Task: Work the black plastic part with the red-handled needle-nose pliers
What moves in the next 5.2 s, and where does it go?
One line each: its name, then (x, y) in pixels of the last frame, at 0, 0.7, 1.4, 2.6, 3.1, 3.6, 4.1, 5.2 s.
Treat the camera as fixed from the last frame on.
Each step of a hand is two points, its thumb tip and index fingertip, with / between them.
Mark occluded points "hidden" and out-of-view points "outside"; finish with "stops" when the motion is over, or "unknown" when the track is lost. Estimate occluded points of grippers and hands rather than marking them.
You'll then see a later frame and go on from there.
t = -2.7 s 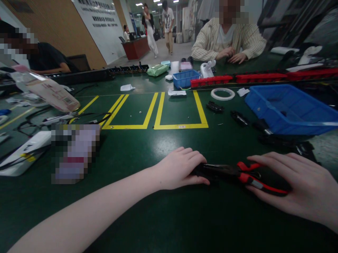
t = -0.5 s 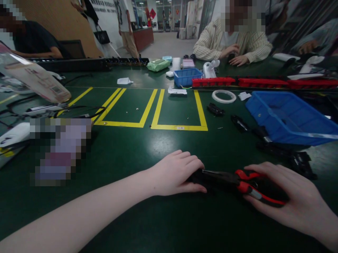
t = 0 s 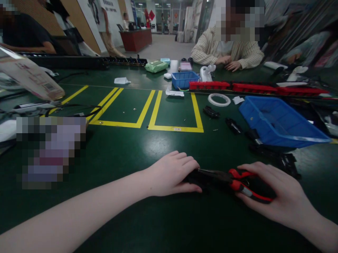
red-handled needle-nose pliers: (236, 180) (239, 178) (235, 181) (236, 176) (241, 178) (244, 183) (252, 184) (242, 208)
right hand: (241, 190)/(239, 169) (242, 187)/(240, 167) (242, 190)/(241, 170) (241, 186)/(246, 166) (246, 189)/(255, 169) (251, 194)/(258, 171) (254, 197)/(262, 170) (256, 216)/(267, 191)

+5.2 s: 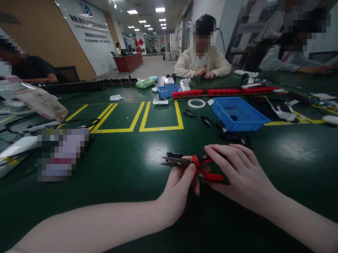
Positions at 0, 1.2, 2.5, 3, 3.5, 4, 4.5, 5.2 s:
red-handled needle-nose pliers: (196, 165) (193, 168) (210, 149) (194, 142) stops
left hand: (200, 161)/(199, 163) (209, 170)/(204, 169) (175, 166)/(178, 148) (178, 165)/(174, 157) (177, 170)/(174, 156) (177, 164)/(173, 157) (178, 165)/(173, 158) (177, 163)/(173, 155)
right hand: (212, 174)/(205, 149) (212, 177)/(205, 155) (210, 150)/(208, 144) (194, 141)/(190, 137) (195, 143)/(192, 138) (195, 142)/(191, 138) (195, 143)/(193, 139) (195, 144)/(193, 141)

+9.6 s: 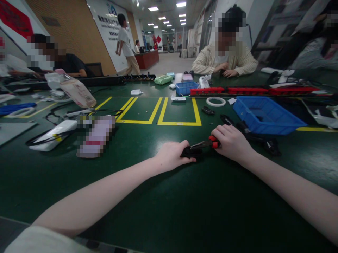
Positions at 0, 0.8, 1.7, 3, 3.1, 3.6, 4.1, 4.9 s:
left hand: (195, 161)/(187, 153) (186, 155)/(187, 153) (197, 158)/(188, 154) (199, 159)/(186, 156) (199, 160)/(186, 156) stops

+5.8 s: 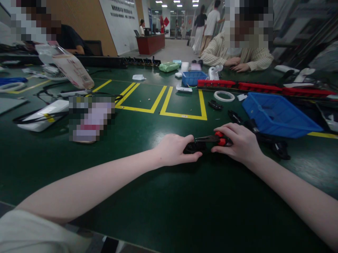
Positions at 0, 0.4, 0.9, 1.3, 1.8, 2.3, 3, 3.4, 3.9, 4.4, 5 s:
right hand: (211, 146)/(216, 133) (218, 140)/(215, 135) (219, 137)/(218, 136) (218, 136)/(218, 136) (217, 137)/(218, 138) (219, 136)/(217, 138) (220, 134)/(216, 136) stops

